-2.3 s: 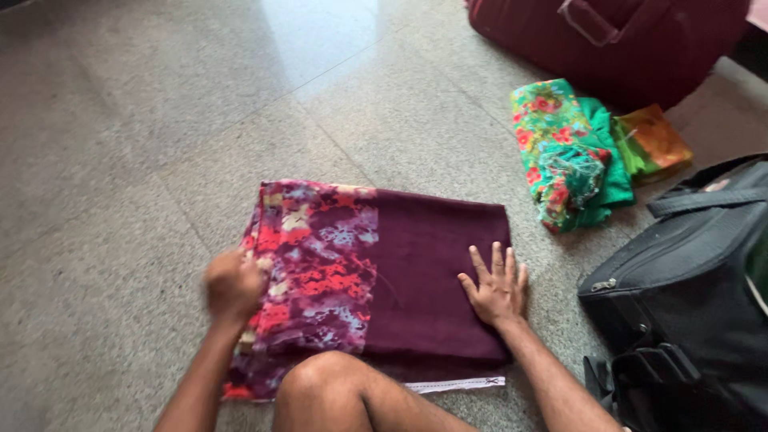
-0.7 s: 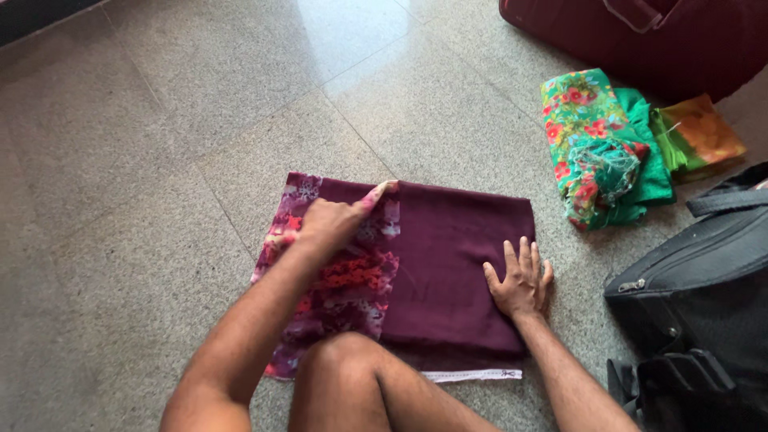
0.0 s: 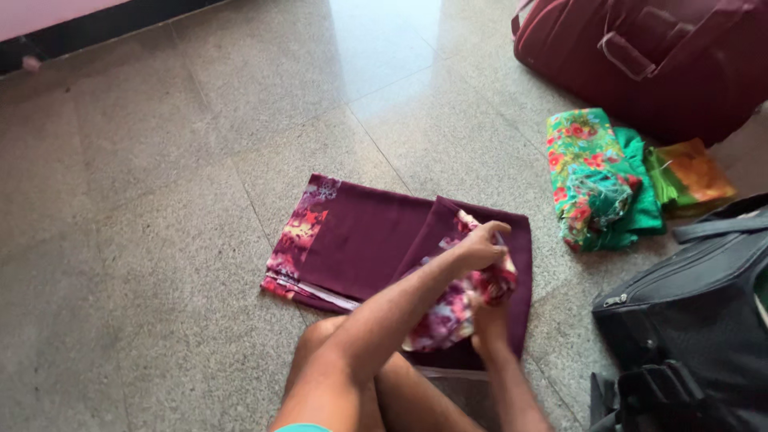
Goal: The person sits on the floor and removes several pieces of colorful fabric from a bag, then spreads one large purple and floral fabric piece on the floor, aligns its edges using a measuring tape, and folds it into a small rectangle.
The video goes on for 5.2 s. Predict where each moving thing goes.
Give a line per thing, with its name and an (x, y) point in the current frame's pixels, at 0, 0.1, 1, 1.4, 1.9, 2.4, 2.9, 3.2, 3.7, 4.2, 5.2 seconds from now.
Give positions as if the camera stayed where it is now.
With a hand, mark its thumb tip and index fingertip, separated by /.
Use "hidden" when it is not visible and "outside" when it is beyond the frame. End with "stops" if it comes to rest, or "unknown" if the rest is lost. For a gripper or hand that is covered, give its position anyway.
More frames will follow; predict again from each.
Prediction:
purple floral fabric: (402, 266) (404, 270) (365, 265) (330, 278) (337, 278) (360, 280) (396, 295) (344, 282) (343, 270) (319, 269) (309, 293)
left hand: (506, 250)/(507, 232) (486, 233)/(478, 219) (213, 280)/(197, 245) (230, 262)/(210, 238) (297, 269)/(280, 240) (326, 323)/(312, 289) (338, 372)/(333, 342) (268, 356)/(264, 331) (222, 333)/(221, 294) (216, 310)/(217, 284) (169, 318)/(131, 304)
right hand: (471, 286)/(474, 272) (495, 287)/(498, 272) (602, 246)/(595, 235) (556, 243)/(568, 226) (494, 277)/(514, 255) (504, 341)/(508, 302) (547, 374)/(557, 350) (530, 386)/(527, 357) (542, 380)/(540, 373) (559, 312)/(562, 306) (476, 310)/(475, 290)

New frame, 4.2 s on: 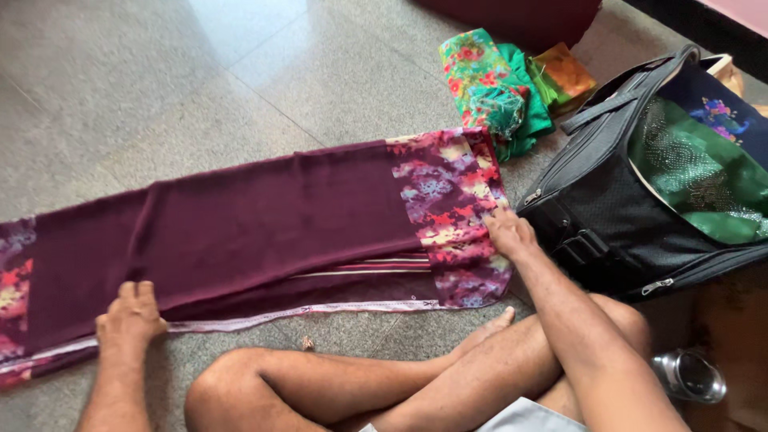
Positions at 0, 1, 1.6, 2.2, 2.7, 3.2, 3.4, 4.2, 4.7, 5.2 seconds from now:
purple floral fabric: (258, 240) (254, 266) (276, 251) (264, 261) (248, 276) (259, 266) (272, 267) (291, 253) (301, 257) (285, 249)
left hand: (153, 312)/(146, 285) (98, 335)/(42, 333) (176, 271)/(153, 244) (83, 277)/(42, 268) (110, 335)/(67, 322) (180, 330)/(142, 305) (283, 329)/(272, 304) (303, 281)/(306, 277) (310, 316)/(304, 293) (159, 356)/(123, 340)
right hand: (490, 223)/(492, 218) (420, 240)/(416, 222) (340, 235)/(332, 200) (397, 177)/(407, 151) (428, 240)/(425, 218) (496, 288)/(496, 287) (505, 281)/(501, 278) (487, 211)/(476, 202) (438, 237)/(436, 223) (424, 275)/(407, 242)

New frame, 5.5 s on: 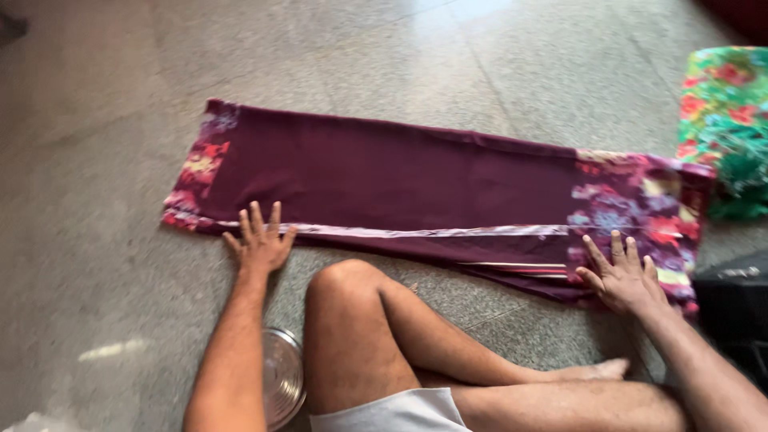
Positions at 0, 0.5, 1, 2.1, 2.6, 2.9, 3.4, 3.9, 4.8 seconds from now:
purple floral fabric: (426, 198) (415, 193) (425, 193) (452, 193) (455, 191) (445, 188) (445, 191) (455, 199) (448, 190)
left hand: (295, 231)/(276, 203) (288, 217)/(265, 189) (459, 243)/(466, 220) (517, 233)/(511, 230) (510, 217)/(504, 217) (549, 240)/(541, 222) (553, 261)/(547, 259) (548, 246)/(541, 244) (557, 265)/(551, 264)
right hand: (579, 274)/(587, 239) (640, 262)/(652, 246) (660, 271)/(668, 256) (665, 270)/(645, 262) (696, 205)/(713, 191) (604, 257)/(610, 269) (613, 247)/(615, 244) (570, 247)/(570, 246) (697, 259)/(684, 249)

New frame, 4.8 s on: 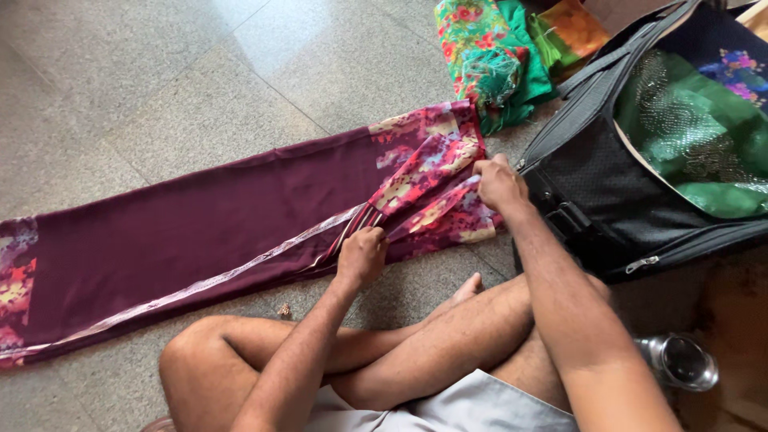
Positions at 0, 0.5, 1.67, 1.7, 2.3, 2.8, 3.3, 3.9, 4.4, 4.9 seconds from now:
purple floral fabric: (264, 226) (269, 232) (258, 231) (258, 231) (250, 232) (265, 230) (267, 228) (271, 226) (283, 229) (298, 236)
left hand: (386, 240)/(382, 241) (345, 217)/(342, 216) (365, 231)/(361, 230) (364, 231)/(361, 229) (362, 261)/(363, 256) (268, 293)/(269, 292) (466, 265)/(466, 230) (487, 244)/(479, 224) (401, 260)/(393, 254) (167, 315)/(127, 311)
right hand: (485, 179)/(477, 175) (459, 148)/(470, 122) (453, 172)/(454, 171) (459, 170)/(454, 170) (485, 202)/(486, 202) (459, 215)/(457, 211) (483, 198)/(475, 197) (480, 229)/(474, 225) (482, 230)/(484, 222) (423, 221)/(408, 218)

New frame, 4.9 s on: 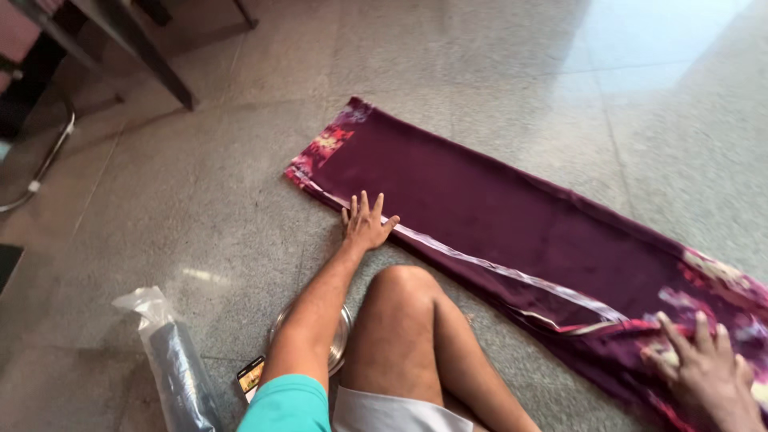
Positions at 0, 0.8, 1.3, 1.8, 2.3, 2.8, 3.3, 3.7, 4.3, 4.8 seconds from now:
purple floral fabric: (534, 258) (511, 222) stops
left hand: (397, 220)/(380, 194) (338, 182)/(326, 181) (329, 179)/(317, 182) (337, 206)/(331, 211) (335, 203)/(335, 204) (321, 197)/(321, 203) (331, 196)/(325, 200) (328, 193)/(323, 196) (342, 168)/(337, 167) (328, 188)/(325, 184)
right hand: (667, 366)/(649, 344) (566, 316)/(579, 279) (538, 301)/(554, 274) (551, 305)/(566, 275) (528, 290)/(550, 263) (525, 292)/(544, 267) (530, 295)/(547, 269) (530, 301)/(542, 268) (535, 308)/(530, 289) (529, 303)/(546, 271)

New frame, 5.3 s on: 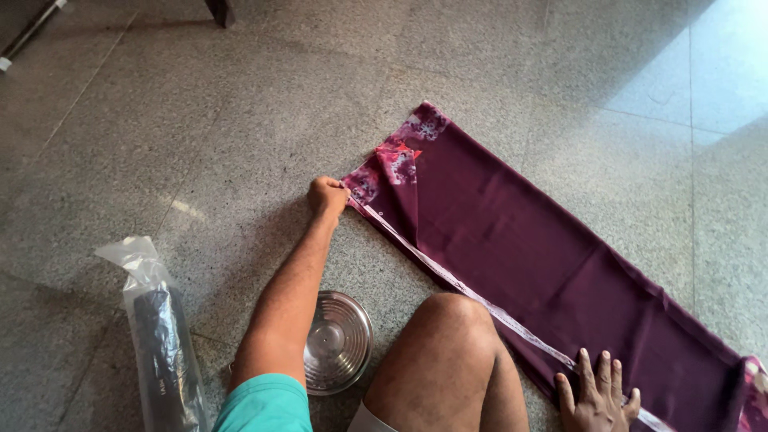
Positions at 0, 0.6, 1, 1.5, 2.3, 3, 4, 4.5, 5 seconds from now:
purple floral fabric: (570, 288) (573, 295) (578, 304) (582, 308) (524, 281) (540, 290) (568, 308) (576, 308) (590, 318)
left hand: (349, 190)/(342, 188) (426, 188)/(405, 181) (367, 177)/(360, 185) (465, 243)/(462, 202) (447, 215)/(449, 178) (459, 219)/(456, 182) outside/(650, 426) outside/(637, 425) outside
right hand: (558, 378)/(586, 350) (559, 379)/(587, 352) (557, 379)/(588, 355) (562, 382)/(587, 361) outside outside outside outside outside

